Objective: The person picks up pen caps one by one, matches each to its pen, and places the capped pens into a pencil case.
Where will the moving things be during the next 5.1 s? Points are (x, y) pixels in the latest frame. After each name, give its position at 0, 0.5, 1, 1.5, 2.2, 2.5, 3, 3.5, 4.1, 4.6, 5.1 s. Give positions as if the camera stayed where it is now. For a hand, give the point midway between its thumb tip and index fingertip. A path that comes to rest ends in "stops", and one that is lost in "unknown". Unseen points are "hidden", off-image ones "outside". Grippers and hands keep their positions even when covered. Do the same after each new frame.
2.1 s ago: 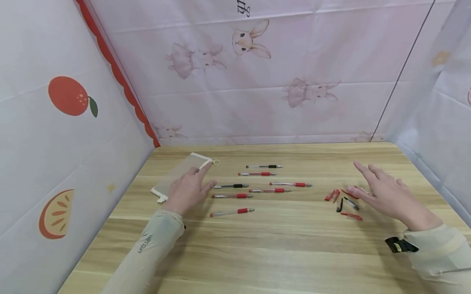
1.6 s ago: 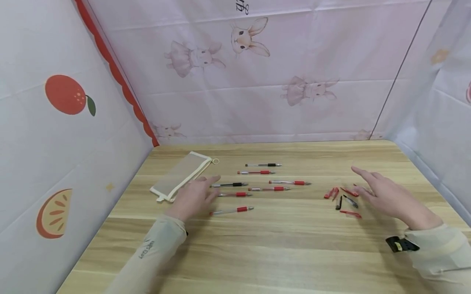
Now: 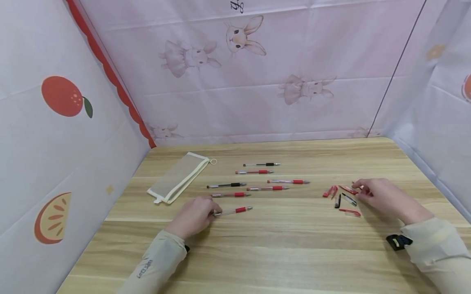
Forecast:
clear pen with red grip: (231, 212) (231, 211) (230, 213) (230, 212) (228, 207) (229, 203) (233, 199) (239, 198) (248, 200) (261, 202) (265, 205)
red pen cap: (347, 190) (347, 191) (347, 190) (348, 191) (351, 191) (350, 191) (344, 194) (328, 194) (309, 201) (295, 205) (290, 206)
left hand: (215, 214) (215, 216) (213, 216) (213, 216) (213, 210) (214, 207) (217, 202) (224, 201) (231, 203) (243, 204) (247, 205)
right hand: (351, 192) (349, 194) (350, 195) (351, 196) (355, 195) (353, 196) (342, 197) (330, 199) (313, 204) (300, 208) (296, 209)

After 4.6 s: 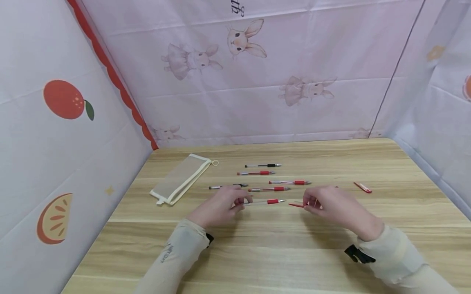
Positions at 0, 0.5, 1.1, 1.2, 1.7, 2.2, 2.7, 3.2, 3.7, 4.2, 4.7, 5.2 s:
red pen cap: (297, 205) (292, 207) (287, 207) (287, 207) (285, 203) (284, 200) (285, 200) (283, 201) (283, 202) (282, 203) (281, 205) (279, 207)
right hand: (301, 208) (298, 209) (292, 210) (291, 209) (288, 203) (287, 200) (287, 200) (285, 201) (285, 202) (283, 204) (283, 205) (281, 208)

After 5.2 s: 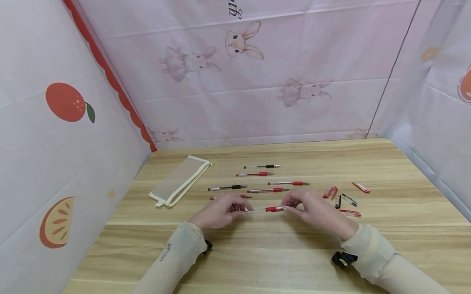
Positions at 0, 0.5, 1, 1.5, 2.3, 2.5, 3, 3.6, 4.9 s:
left hand: (246, 212) (242, 215) (240, 214) (237, 215) (225, 197) (222, 196) (220, 196) (219, 198) (216, 202)
right hand: (279, 209) (282, 208) (289, 204) (298, 202) (316, 194) (323, 191) (340, 183) (360, 181) (359, 188)

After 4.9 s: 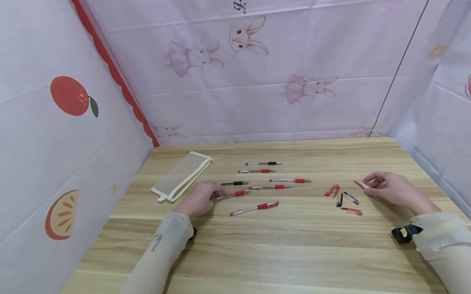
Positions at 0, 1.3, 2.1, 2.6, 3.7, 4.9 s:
clear pen with red grip: (230, 195) (226, 192) (227, 191) (228, 190) (229, 191) (238, 186)
red pen cap: (363, 185) (362, 186) (360, 185) (356, 184) (344, 182) (322, 184)
left hand: (217, 197) (214, 196) (215, 194) (215, 194) (216, 194) (224, 189)
right hand: (361, 186) (361, 187) (359, 187) (354, 186) (342, 185) (319, 185)

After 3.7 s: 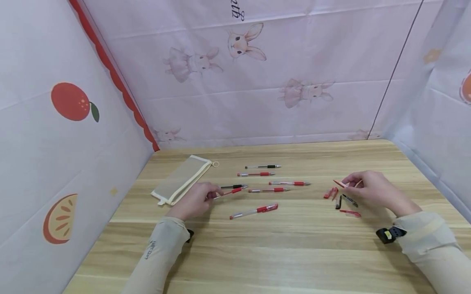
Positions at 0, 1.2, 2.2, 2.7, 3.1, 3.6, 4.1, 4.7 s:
clear pen with red grip: (228, 194) (237, 189) (244, 188) (250, 191) (256, 194) (259, 196) (256, 195) (260, 197)
red pen cap: (341, 185) (319, 187) (303, 189) (293, 191) (285, 194) (283, 195) stops
left hand: (216, 197) (223, 193) (230, 191) (237, 193) (242, 194) stops
right hand: (340, 187) (318, 188) (302, 191) (294, 194) (287, 197) (284, 198) stops

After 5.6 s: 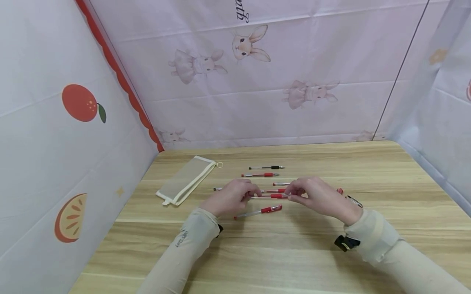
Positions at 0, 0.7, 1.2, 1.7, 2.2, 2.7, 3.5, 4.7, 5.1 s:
clear pen with red grip: (266, 197) (263, 197) (263, 197) (261, 200) (259, 201) (253, 203) (245, 205) stops
red pen cap: (282, 196) (280, 196) (279, 195) (278, 197) (277, 199) (272, 200) (264, 203) stops
left hand: (252, 196) (257, 198) (257, 199) (255, 201) (253, 202) (247, 203) (240, 205) stops
right hand: (284, 198) (280, 196) (280, 196) (277, 198) (279, 198) (284, 198) (291, 198) (306, 194) (310, 192)

